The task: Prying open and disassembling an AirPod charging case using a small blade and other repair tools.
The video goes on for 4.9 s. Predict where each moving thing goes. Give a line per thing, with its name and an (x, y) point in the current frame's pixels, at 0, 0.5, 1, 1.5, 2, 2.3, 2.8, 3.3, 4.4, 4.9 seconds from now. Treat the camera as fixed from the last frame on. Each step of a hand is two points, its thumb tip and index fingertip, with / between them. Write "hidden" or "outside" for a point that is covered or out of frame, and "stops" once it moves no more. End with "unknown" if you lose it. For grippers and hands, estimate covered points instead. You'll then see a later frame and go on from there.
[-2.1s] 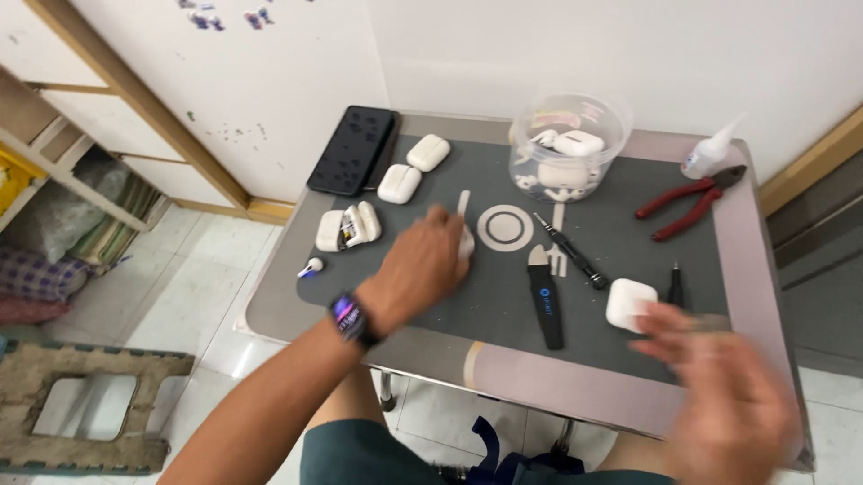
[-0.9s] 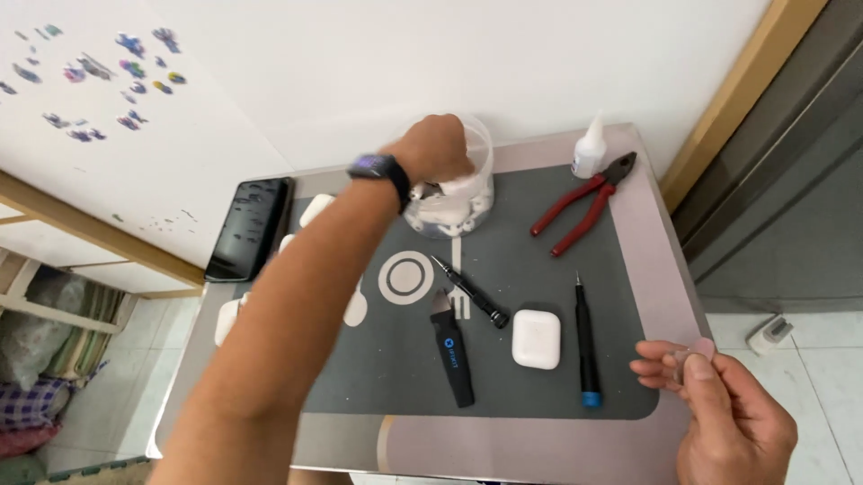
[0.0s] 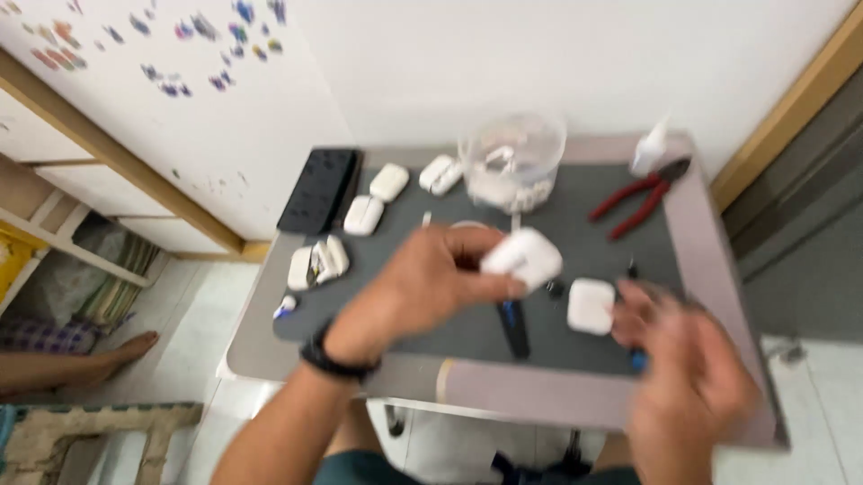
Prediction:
white earbud charging case: (523, 260) (444, 363) (445, 348) (464, 360) (413, 341) (414, 352) (414, 349) (417, 347) (408, 329) (401, 315)
small metal prying blade: (667, 302) (457, 306) (492, 302) (520, 295) (487, 345) (420, 362) (417, 354) (433, 343) (424, 317) hidden
left hand: (520, 283)/(522, 255) (406, 373)/(437, 377) (437, 372)/(424, 325) (467, 369)/(461, 325) (401, 340)/(415, 305) (394, 347)/(402, 304) (401, 351)/(404, 307) (419, 353)/(411, 310) (409, 326)/(394, 302) (404, 322)/(387, 301)
right hand: (665, 310)/(639, 299) (457, 310)/(447, 323) (492, 310)/(471, 335) (521, 305)/(498, 315) (489, 354)/(473, 383) (421, 378)/(441, 421) (417, 367)/(436, 409) (438, 355)/(458, 385) (424, 328)/(440, 354) (420, 327)/(427, 342)

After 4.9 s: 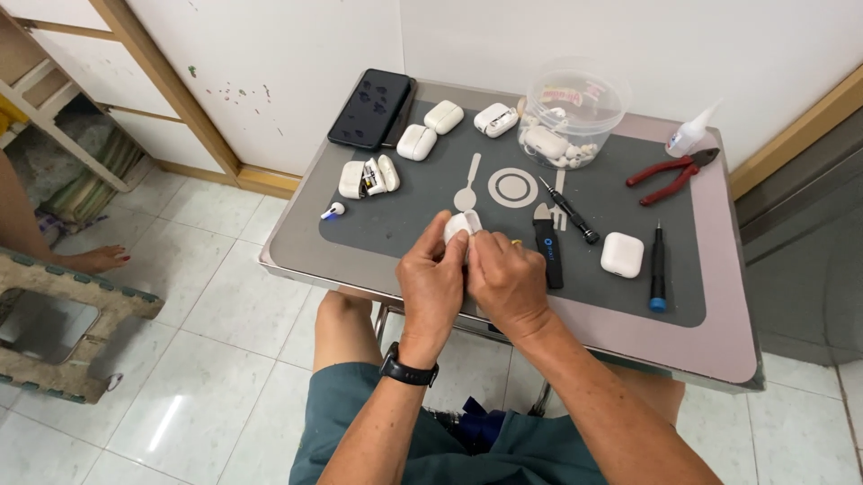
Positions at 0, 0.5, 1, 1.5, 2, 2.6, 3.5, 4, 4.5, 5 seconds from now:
white earbud charging case: (461, 229) (458, 229) (456, 231) (459, 235) (466, 239) (459, 233) (478, 221) (481, 152) (471, 162) (471, 162)
small metal prying blade: hidden hidden hidden (490, 246) hidden hidden hidden (755, 269) (756, 281) (737, 288)
left hand: (462, 237)/(445, 217) (451, 226)/(438, 206) (443, 229)/(436, 203) (449, 237)/(441, 211) (459, 243)/(450, 217) (451, 225)/(441, 205) (459, 224)/(492, 204) (483, 162)/(489, 133) (510, 145)/(497, 106) (552, 121)/(553, 131)
right hand: (476, 243)/(481, 257) (477, 232)/(478, 255) (496, 241)/(485, 247) (487, 253)/(482, 277) (482, 262)/(487, 280) (505, 241)/(500, 254) (679, 241)/(656, 239) (753, 271)/(728, 281) (747, 279)/(728, 283) (720, 280)/(709, 278)

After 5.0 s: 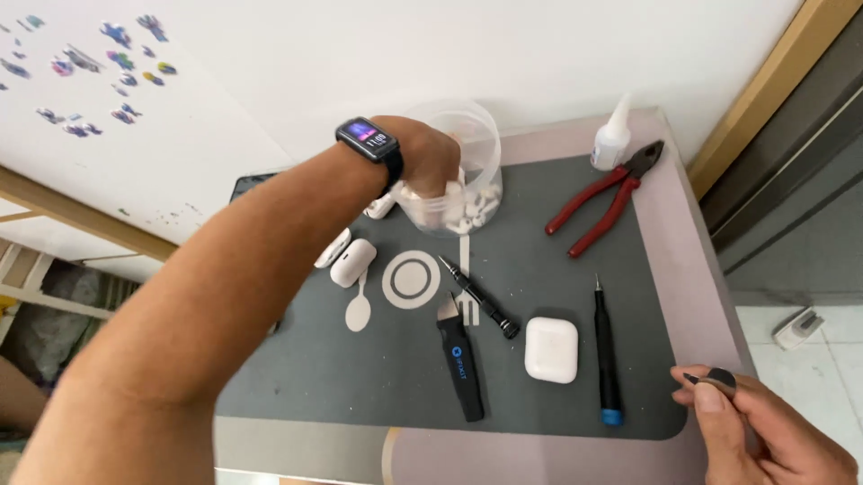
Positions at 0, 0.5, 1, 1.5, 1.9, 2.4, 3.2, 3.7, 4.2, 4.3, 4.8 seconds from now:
white earbud charging case: (429, 206) (437, 336) (359, 428) (360, 414) (353, 422) (346, 434) (349, 437) (352, 430) (359, 427) (362, 425) (370, 398)
small metal prying blade: (716, 380) (622, 425) (405, 423) (407, 437) (408, 398) (337, 467) (358, 448) (371, 437) (371, 436) (370, 434) (380, 404)
left hand: (430, 187)/(450, 185) (425, 339)/(447, 291) (338, 456)/(343, 399) (334, 394)/(344, 376) (346, 417)/(357, 377) (300, 415)/(340, 388) (303, 408)/(353, 406) (312, 408)/(352, 393) (325, 407)/(354, 388) (328, 407)/(355, 386) (343, 383)/(362, 371)
right hand: (686, 376)/(678, 360) (596, 442)/(555, 416) (399, 442)/(386, 423) (398, 451)/(387, 453) (398, 416)/(391, 401) (330, 480)/outside (355, 466)/outside (368, 456)/outside (362, 452)/outside (364, 450)/outside (378, 421)/(399, 439)

